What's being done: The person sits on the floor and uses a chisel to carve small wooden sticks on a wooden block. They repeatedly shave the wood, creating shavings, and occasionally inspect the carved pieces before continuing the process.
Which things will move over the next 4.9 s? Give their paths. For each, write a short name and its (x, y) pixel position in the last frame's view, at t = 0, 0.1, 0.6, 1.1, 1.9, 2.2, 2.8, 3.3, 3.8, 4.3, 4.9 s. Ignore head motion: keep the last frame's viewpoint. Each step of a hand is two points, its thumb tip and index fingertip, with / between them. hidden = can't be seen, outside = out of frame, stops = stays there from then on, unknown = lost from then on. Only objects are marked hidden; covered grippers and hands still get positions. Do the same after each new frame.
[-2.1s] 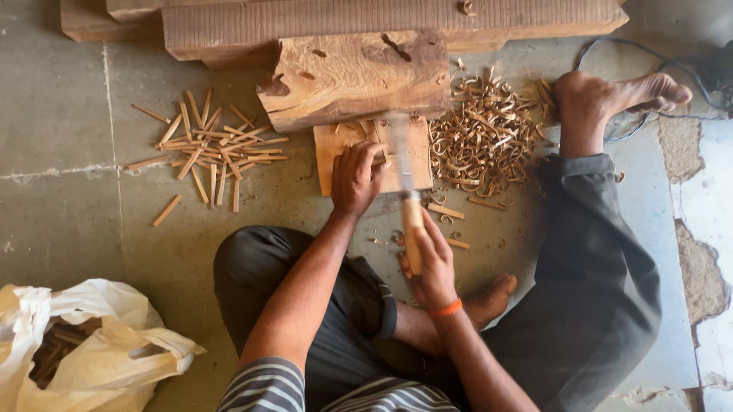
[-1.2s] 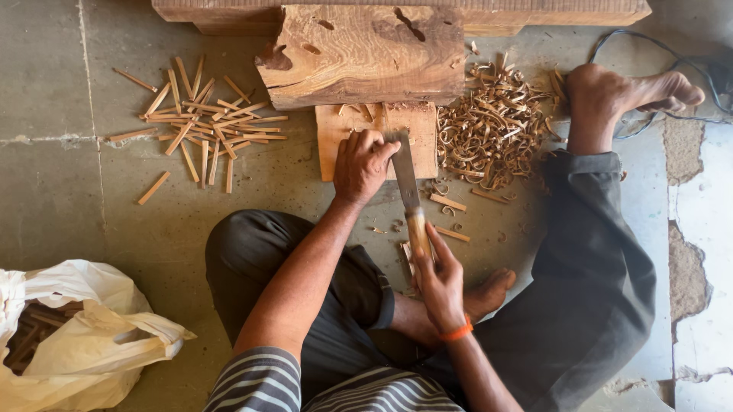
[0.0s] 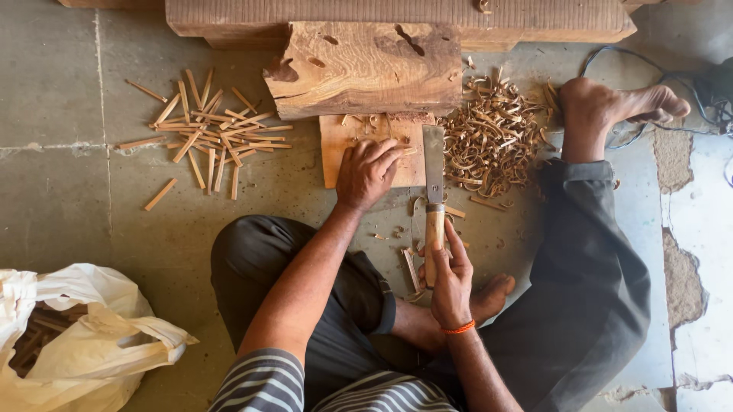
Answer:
wooden-handled chisel: (435, 206) (431, 206) (406, 186) (409, 190) (443, 236) (440, 249) (427, 253) (430, 250) (428, 249) (429, 247) (426, 234)
small wooden stick: (387, 128) (386, 127) (381, 128) (386, 129) (279, 166) stops
small wooden stick: hidden hidden hidden hidden hidden (488, 144) (484, 225) (430, 188) (387, 146) (392, 136) (389, 138)
left hand: (395, 159)/(397, 150) (396, 160)/(398, 146) (387, 156)/(396, 142) (389, 152)/(385, 141) (378, 110)/(349, 99) (495, 148)/(492, 142) (489, 220)/(484, 220) (436, 194)/(438, 184) (400, 151)/(400, 144) (397, 162)/(394, 152) (395, 163)/(393, 143)
right hand: (436, 244)/(444, 219) (434, 246)/(442, 220) (410, 226)/(420, 202) (413, 229)/(419, 203) (436, 275)/(447, 246) (431, 288)/(447, 255) (424, 295)/(435, 263) (420, 292)/(436, 261) (419, 293)/(436, 261) (420, 290)/(436, 260) (439, 280)/(442, 250)

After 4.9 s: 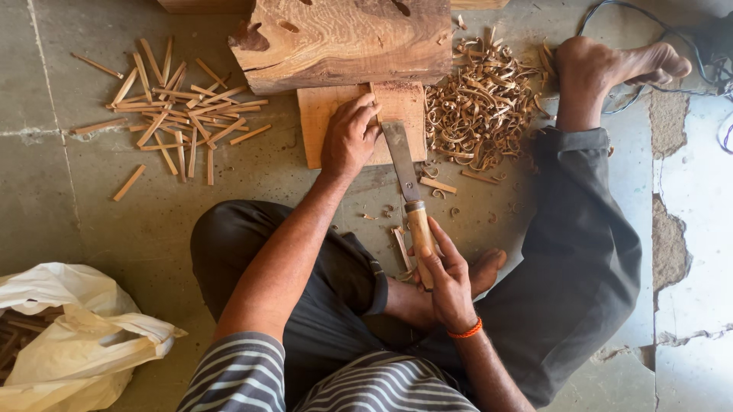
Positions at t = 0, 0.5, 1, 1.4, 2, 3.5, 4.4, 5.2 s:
wooden-handled chisel: (413, 204) (414, 203) (467, 178) (455, 195) (429, 205) (416, 214) (403, 177) (427, 203)
left hand: (381, 128)/(378, 105) (382, 122)/(385, 117) (387, 129)/(378, 115) (381, 131)/(390, 122) (388, 132)/(393, 102) (383, 126)/(387, 126) (385, 131)/(390, 129) (386, 129)/(384, 114)
right hand: (426, 251)/(430, 220) (419, 243)/(428, 215) (460, 221)/(463, 194) (458, 241)/(464, 213) (436, 252)/(443, 222) (418, 258)/(427, 231) (407, 212)/(416, 186) (431, 250)/(440, 221)

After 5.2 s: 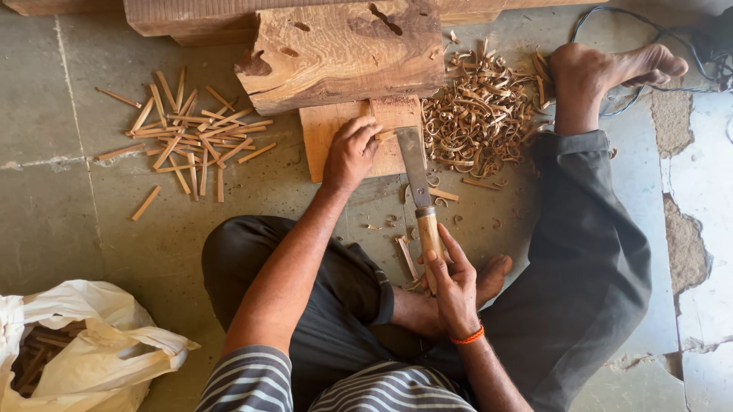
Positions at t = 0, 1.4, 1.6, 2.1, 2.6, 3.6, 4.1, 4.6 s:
wooden-handled chisel: (424, 209) (434, 187) (444, 196) (430, 209) (413, 213) (398, 180) (399, 181) (439, 200)
left hand: (382, 143)/(379, 128) (385, 141)/(382, 132) (378, 142)/(388, 130) (384, 141)/(390, 119) (378, 142)/(383, 117) (379, 144)/(381, 134) (379, 140)/(383, 133) (376, 116)/(371, 109)
right hand: (430, 255)/(438, 227) (438, 228)/(442, 203) (450, 237)/(453, 212) (436, 252)/(443, 225) (424, 257)/(430, 230) (404, 214)/(412, 189) (401, 216)/(412, 191) (442, 246)/(447, 220)

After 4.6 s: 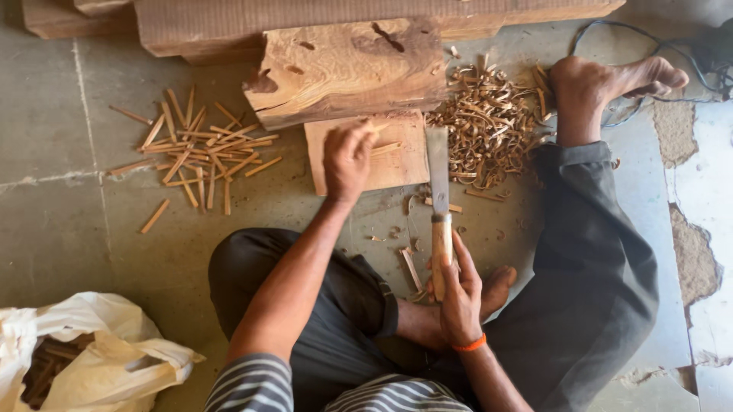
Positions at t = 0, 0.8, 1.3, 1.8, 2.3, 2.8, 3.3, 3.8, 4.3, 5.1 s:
wooden-handled chisel: (441, 215) (440, 223) (417, 218) (405, 201) (400, 201) (431, 237) (430, 236) (453, 235) (586, 248) (550, 236)
small wooden stick: (376, 128) (378, 140) (380, 131) (370, 135) (381, 137) (378, 133) (385, 132) (304, 134) (232, 181) (232, 181)
small wooden stick: (411, 269) (411, 269) (411, 269) (411, 269) (411, 269) (411, 269) (411, 269) (411, 269) (423, 281) (372, 151)
left hand: (375, 136)/(370, 129) (390, 169)/(386, 148) (385, 162)/(385, 141) (384, 164)/(389, 146) (384, 163)/(385, 143) (383, 152)/(375, 148) (384, 148)/(375, 148) (290, 151)/(290, 156) (416, 278)/(425, 266) (381, 182)/(377, 169)
right hand: (445, 262)/(450, 235) (444, 263)/(450, 238) (425, 261)/(432, 234) (411, 241)/(420, 216) (409, 241)/(412, 218) (437, 277)/(441, 252) (435, 274)/(439, 250) (456, 268)/(454, 245) (566, 277)/(556, 260) (534, 270)/(525, 271)

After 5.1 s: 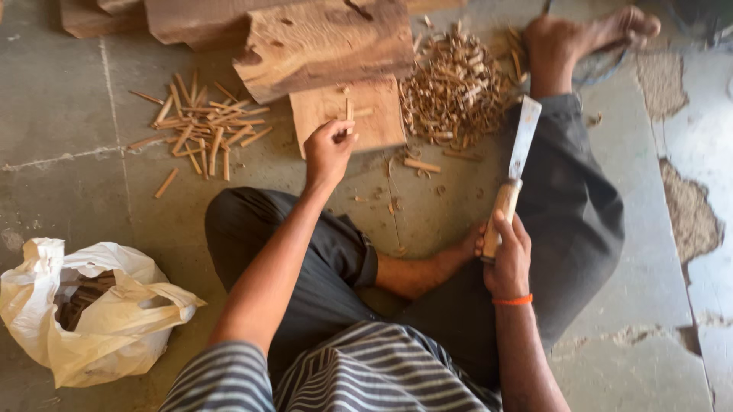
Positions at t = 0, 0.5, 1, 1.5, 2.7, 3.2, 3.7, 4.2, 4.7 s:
wooden-handled chisel: (513, 181) (500, 180) (468, 183) (406, 189) (445, 151) (414, 172) (400, 186) (384, 147) (405, 164)
small wooden stick: (348, 112) (366, 106) (367, 104) (366, 102) (366, 100) (367, 98) (372, 104) (367, 102) (370, 111)
left hand: (355, 139)/(351, 127) (376, 133)/(372, 108) (376, 136)/(373, 121) (374, 133)/(373, 110) (374, 126)/(365, 111) (376, 131)/(374, 114) (371, 130)/(377, 119) (370, 132)/(375, 122) (374, 124)/(371, 111)
right hand: (498, 216)/(491, 218) (488, 215)/(484, 208) (463, 222)/(474, 201) (412, 229)/(421, 203) (442, 191)/(450, 167) (418, 211)/(428, 188) (407, 223)/(417, 201) (391, 185)/(398, 164) (410, 198)/(417, 177)

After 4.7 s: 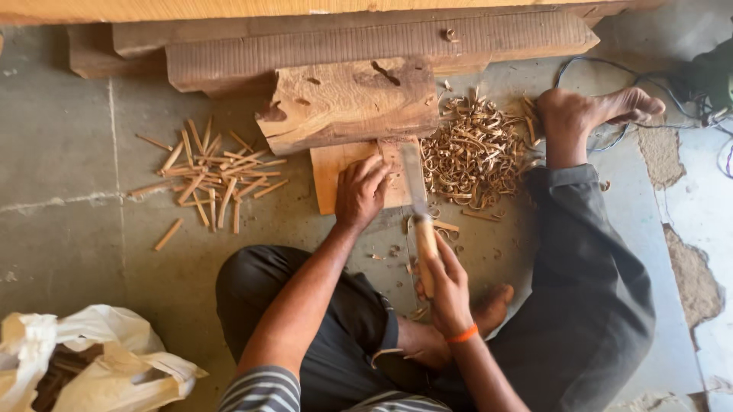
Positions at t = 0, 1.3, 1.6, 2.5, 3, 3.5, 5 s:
wooden-handled chisel: (421, 216) (395, 202) (425, 211) (400, 209) (396, 206) (437, 226) (428, 219)
right hand: (429, 254)/(432, 229) (399, 239)/(408, 216) (425, 251)/(436, 224) (405, 249)/(413, 224) (399, 240)/(409, 217) (444, 265)/(449, 240) (433, 259)/(437, 233)

